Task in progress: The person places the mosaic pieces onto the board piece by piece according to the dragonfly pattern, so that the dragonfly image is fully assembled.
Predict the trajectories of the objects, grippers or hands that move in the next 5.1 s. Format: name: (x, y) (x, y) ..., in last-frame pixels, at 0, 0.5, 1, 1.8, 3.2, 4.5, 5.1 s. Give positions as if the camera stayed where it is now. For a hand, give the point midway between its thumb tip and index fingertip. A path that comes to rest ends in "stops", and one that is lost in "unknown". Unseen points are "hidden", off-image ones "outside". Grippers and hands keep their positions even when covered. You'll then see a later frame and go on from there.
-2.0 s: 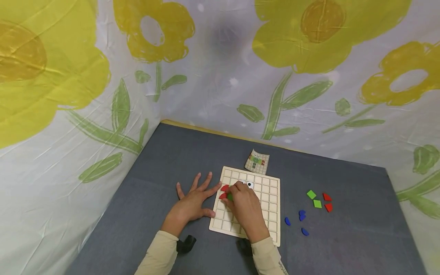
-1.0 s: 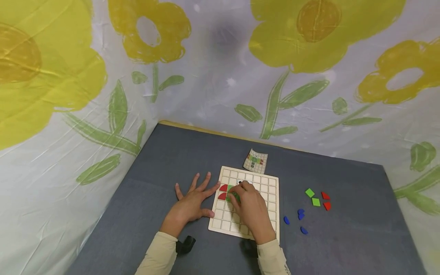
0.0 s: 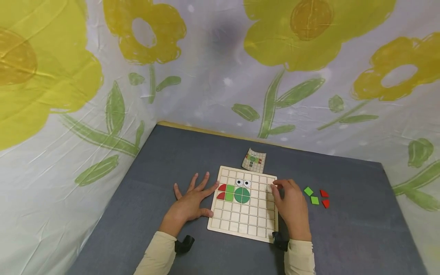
light green square tile: (309, 191) (309, 191) (309, 191) (308, 191) (259, 192) (255, 194) (255, 193)
right hand: (266, 184) (289, 184) (301, 188) (299, 190) (252, 191) (248, 193) (248, 193)

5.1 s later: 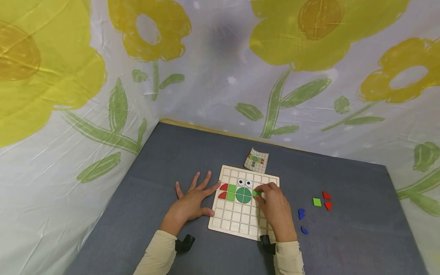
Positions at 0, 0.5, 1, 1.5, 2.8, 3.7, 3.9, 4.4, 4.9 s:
red quarter-circle tile: (327, 196) (327, 196) (327, 196) hidden (326, 194) (317, 193) (309, 191) (283, 190) (270, 192)
right hand: (250, 194) (255, 189) (284, 188) (307, 190) (319, 196) (309, 194) (301, 192) (275, 191) (263, 193)

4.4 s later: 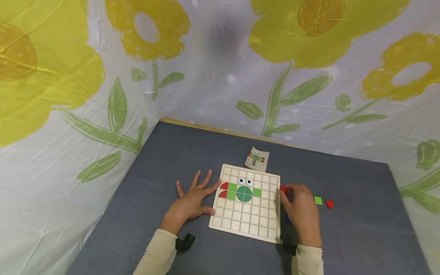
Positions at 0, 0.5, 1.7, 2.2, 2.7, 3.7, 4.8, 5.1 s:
red quarter-circle tile: (283, 189) (271, 191) (265, 193) stops
right hand: (276, 190) (264, 192) (258, 194) (258, 195) (266, 192) (308, 195) (308, 197) (308, 199)

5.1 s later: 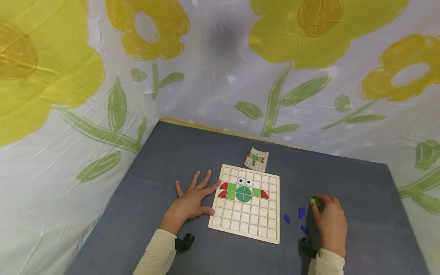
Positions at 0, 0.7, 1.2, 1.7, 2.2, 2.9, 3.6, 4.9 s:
light green square tile: (315, 202) (300, 199) (277, 196) (262, 199) (257, 202) stops
right hand: (307, 199) (293, 197) (271, 194) (256, 199) (251, 202) stops

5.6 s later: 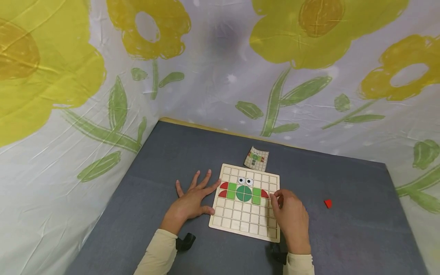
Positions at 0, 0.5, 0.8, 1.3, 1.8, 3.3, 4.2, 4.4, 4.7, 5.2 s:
red quarter-circle tile: (329, 203) (329, 203) (329, 203) (331, 203) (330, 203) (300, 196) (268, 200) (265, 202) stops
right hand: (267, 195) (294, 192) (306, 194) (322, 199) (321, 201) (291, 195) (261, 201) stops

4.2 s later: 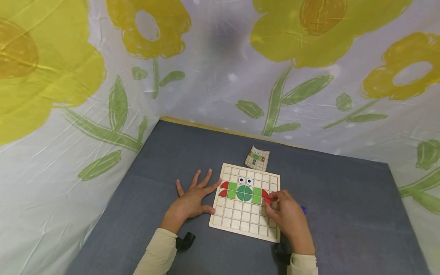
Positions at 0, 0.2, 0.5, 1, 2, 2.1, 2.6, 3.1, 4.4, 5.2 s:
blue semicircle tile: (304, 209) (304, 209) (304, 209) (304, 209) hidden hidden hidden (303, 208) (252, 204) (240, 207)
right hand: (261, 201) (259, 202) (258, 202) (259, 202) (263, 199) (268, 199) (292, 200) (294, 206) (244, 203) (233, 207)

